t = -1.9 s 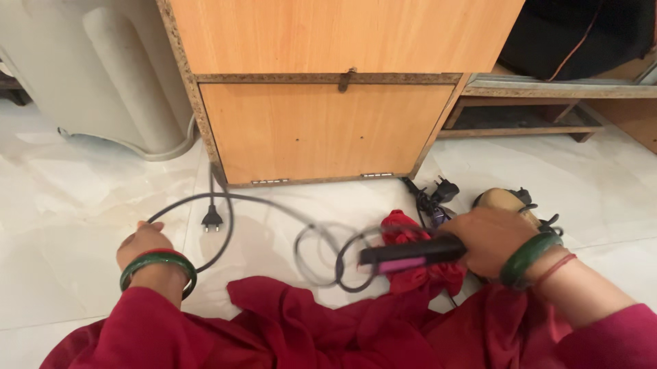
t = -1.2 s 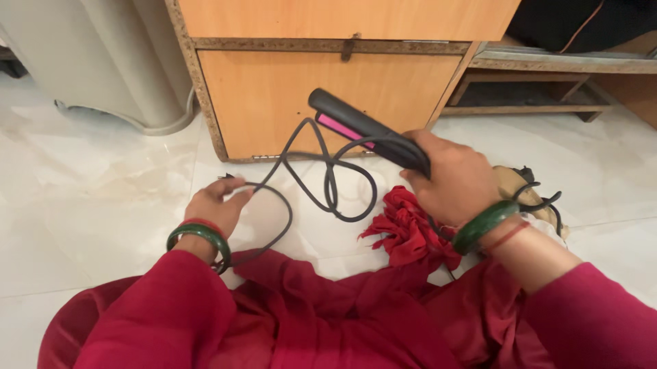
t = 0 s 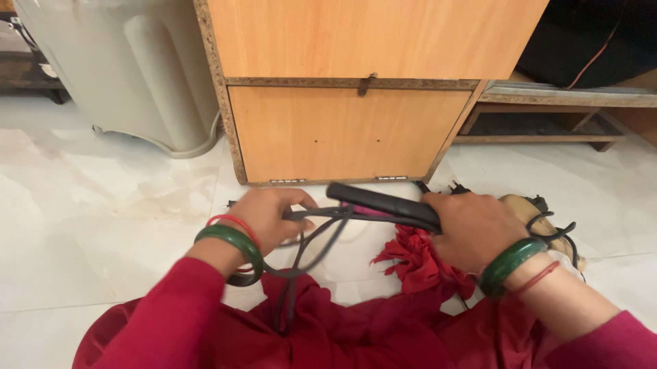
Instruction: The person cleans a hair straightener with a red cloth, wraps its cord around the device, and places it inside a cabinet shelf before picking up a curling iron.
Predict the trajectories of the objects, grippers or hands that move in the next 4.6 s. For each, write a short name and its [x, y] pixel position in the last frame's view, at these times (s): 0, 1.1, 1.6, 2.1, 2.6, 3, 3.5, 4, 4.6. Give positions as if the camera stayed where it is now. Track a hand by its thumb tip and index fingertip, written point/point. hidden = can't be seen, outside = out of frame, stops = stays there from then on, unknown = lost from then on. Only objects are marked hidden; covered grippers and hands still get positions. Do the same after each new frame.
black and pink hair straightener with cord: [409, 212] [419, 208] [426, 207] [424, 260] [426, 214] [445, 227] [417, 239] [411, 234] [420, 223]
left hand: [307, 229]/[311, 208] [362, 241]/[342, 185] [391, 286]/[383, 281] [297, 211]/[303, 214] [387, 242]/[365, 221] [290, 176]/[301, 191] [260, 206]/[254, 216] [332, 224]/[342, 224] [398, 271]/[375, 274]
right hand: [437, 232]/[427, 211] [416, 216]/[411, 203] [423, 208]/[421, 204] [444, 274]/[406, 257] [433, 212]/[413, 216] [443, 230]/[431, 229] [413, 250]/[408, 242] [411, 243]/[402, 237] [413, 231]/[411, 227]

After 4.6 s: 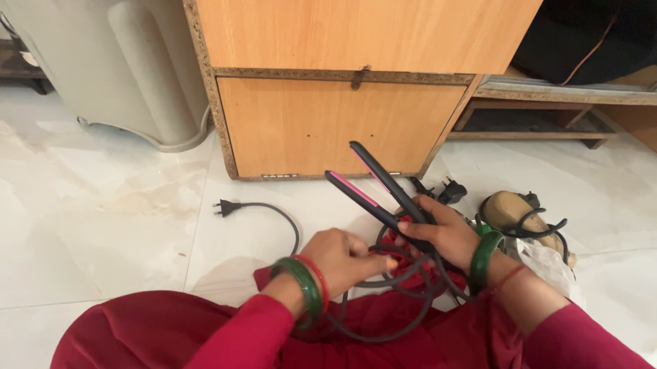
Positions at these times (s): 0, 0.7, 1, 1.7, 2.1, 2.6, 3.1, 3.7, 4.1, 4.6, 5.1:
black and pink hair straightener with cord: [409, 217] [414, 195] [410, 186] [425, 184] [420, 264] [415, 198] [437, 188] [430, 238] [495, 152] [453, 247] [419, 296]
left hand: [386, 264]/[363, 268] [409, 288]/[380, 270] [394, 256]/[400, 248] [319, 225]/[309, 234] [342, 228]/[327, 204] [379, 216]/[375, 235] [380, 216]/[390, 208] [409, 195]/[401, 181] [417, 252]/[420, 243] [399, 225]/[390, 215] [435, 246]/[432, 259]
right hand: [402, 225]/[400, 222] [406, 199]/[406, 191] [408, 192]/[402, 187] [421, 199]/[416, 172] [450, 284]/[406, 262] [425, 242]/[411, 205] [435, 217]/[433, 168] [453, 273]/[443, 229] [472, 186]/[494, 171] [471, 261]/[454, 228] [442, 301]/[462, 252]

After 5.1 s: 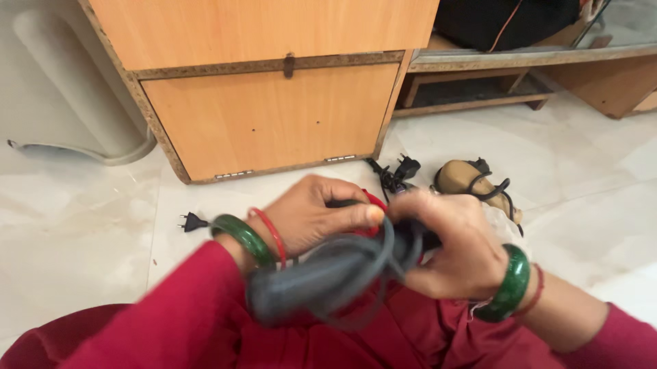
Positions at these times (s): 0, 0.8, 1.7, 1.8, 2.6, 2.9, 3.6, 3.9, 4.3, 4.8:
black and pink hair straightener with cord: [359, 261] [385, 201] [367, 158] [374, 141] [383, 208] [396, 230] [348, 247] [358, 137] [396, 142] [368, 283]
left hand: [371, 210]/[373, 224] [309, 233]/[318, 227] [317, 192]/[326, 185] [328, 206]/[333, 201] [334, 230]/[324, 236] [304, 179]/[294, 183] [303, 147]/[278, 154] [337, 202]/[332, 216] [306, 228]/[313, 220] [354, 203]/[328, 170]
right hand: [379, 261]/[389, 210] [402, 216]/[385, 187] [371, 198]/[359, 177] [373, 178]/[374, 150] [416, 204]/[382, 185] [434, 232]/[385, 216] [384, 273]/[327, 226] [352, 174]/[357, 139] [391, 175]/[406, 124] [407, 304]/[339, 270]

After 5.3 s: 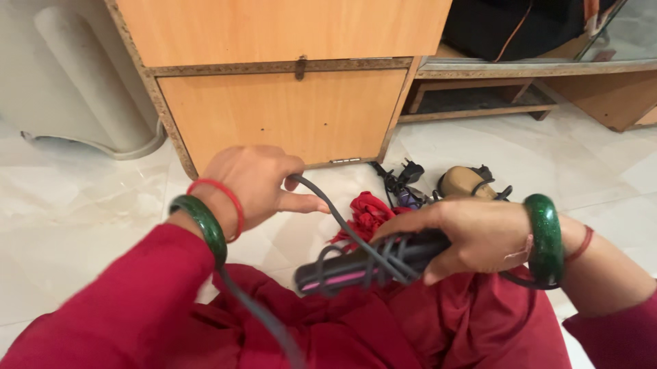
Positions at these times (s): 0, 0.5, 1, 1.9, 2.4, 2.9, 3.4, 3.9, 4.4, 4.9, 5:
black and pink hair straightener with cord: [395, 257] [388, 155] [378, 158] [367, 249] [392, 164] [379, 238] [349, 262] [338, 281] [351, 236] [341, 212] [340, 210]
left hand: [320, 206]/[285, 188] [344, 172]/[334, 174] [374, 239]/[380, 220] [327, 213]/[326, 224] [338, 231]/[354, 206] [337, 206]/[377, 221] [307, 193]/[349, 202] [321, 198]/[335, 215] [266, 173]/[297, 190] [322, 262]/[323, 280] [328, 258]/[328, 263]
right hand: [430, 284]/[371, 243] [413, 215]/[379, 162] [395, 191]/[387, 131] [391, 276]/[369, 240] [397, 197]/[411, 144] [393, 250]/[372, 226] [372, 273]/[370, 226] [374, 278]/[337, 240] [364, 263]/[342, 216] [346, 224]/[339, 224] [342, 219]/[336, 222]

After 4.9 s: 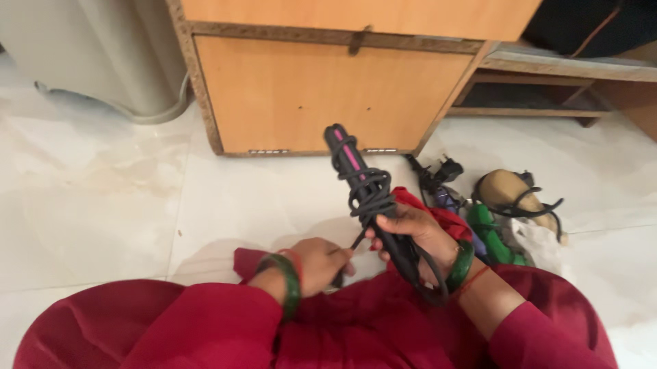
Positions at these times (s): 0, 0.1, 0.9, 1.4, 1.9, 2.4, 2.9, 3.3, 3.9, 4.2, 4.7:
black and pink hair straightener with cord: [374, 203] [372, 201] [363, 215] [350, 206] [355, 213] [357, 211] [367, 209] [377, 216] stops
left hand: [347, 254]/[345, 272] [354, 250]/[352, 255] [361, 251]/[343, 240] [333, 214]/[323, 213] [347, 247]/[342, 241] [343, 244]/[338, 194] [350, 237]/[352, 205] [358, 252]/[358, 224] [354, 267]/[342, 237] [355, 267]/[342, 236] [338, 243]/[353, 214]
right hand: [381, 218]/[372, 217] [375, 211]/[367, 213] [367, 214]/[357, 220] [354, 228]/[370, 199] [344, 247]/[350, 222] [349, 235]/[355, 222] [361, 238]/[366, 223] [365, 235]/[372, 223] [356, 228]/[362, 231] [357, 226]/[361, 229] [357, 240]/[366, 227]

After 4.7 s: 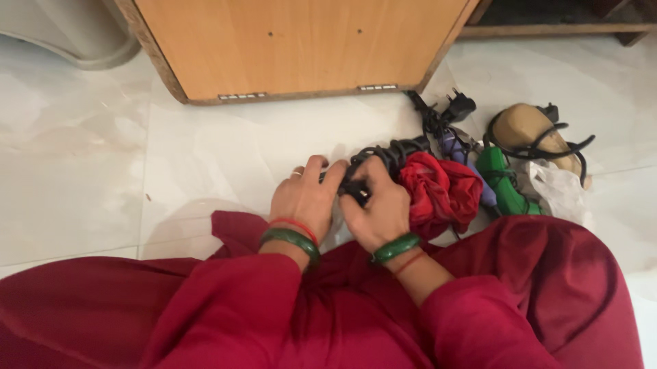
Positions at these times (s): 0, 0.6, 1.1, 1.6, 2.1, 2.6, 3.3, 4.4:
black and pink hair straightener with cord: [368, 164] [361, 169] [327, 165] [334, 156] [344, 171] [345, 185] [317, 120] outside
left hand: [325, 196]/[343, 163] [335, 230]/[349, 199] [328, 232]/[338, 179] [330, 215]/[342, 187] [316, 195]/[340, 179] [308, 206]/[316, 172] [296, 164]/[298, 159] [337, 60]/[317, 18]
right hand: [346, 193]/[356, 178] [345, 218]/[349, 219] [340, 218]/[345, 215] [335, 197]/[331, 211] [324, 206]/[332, 214] [313, 216]/[327, 228] [299, 184]/[303, 146] outside/[289, 25]

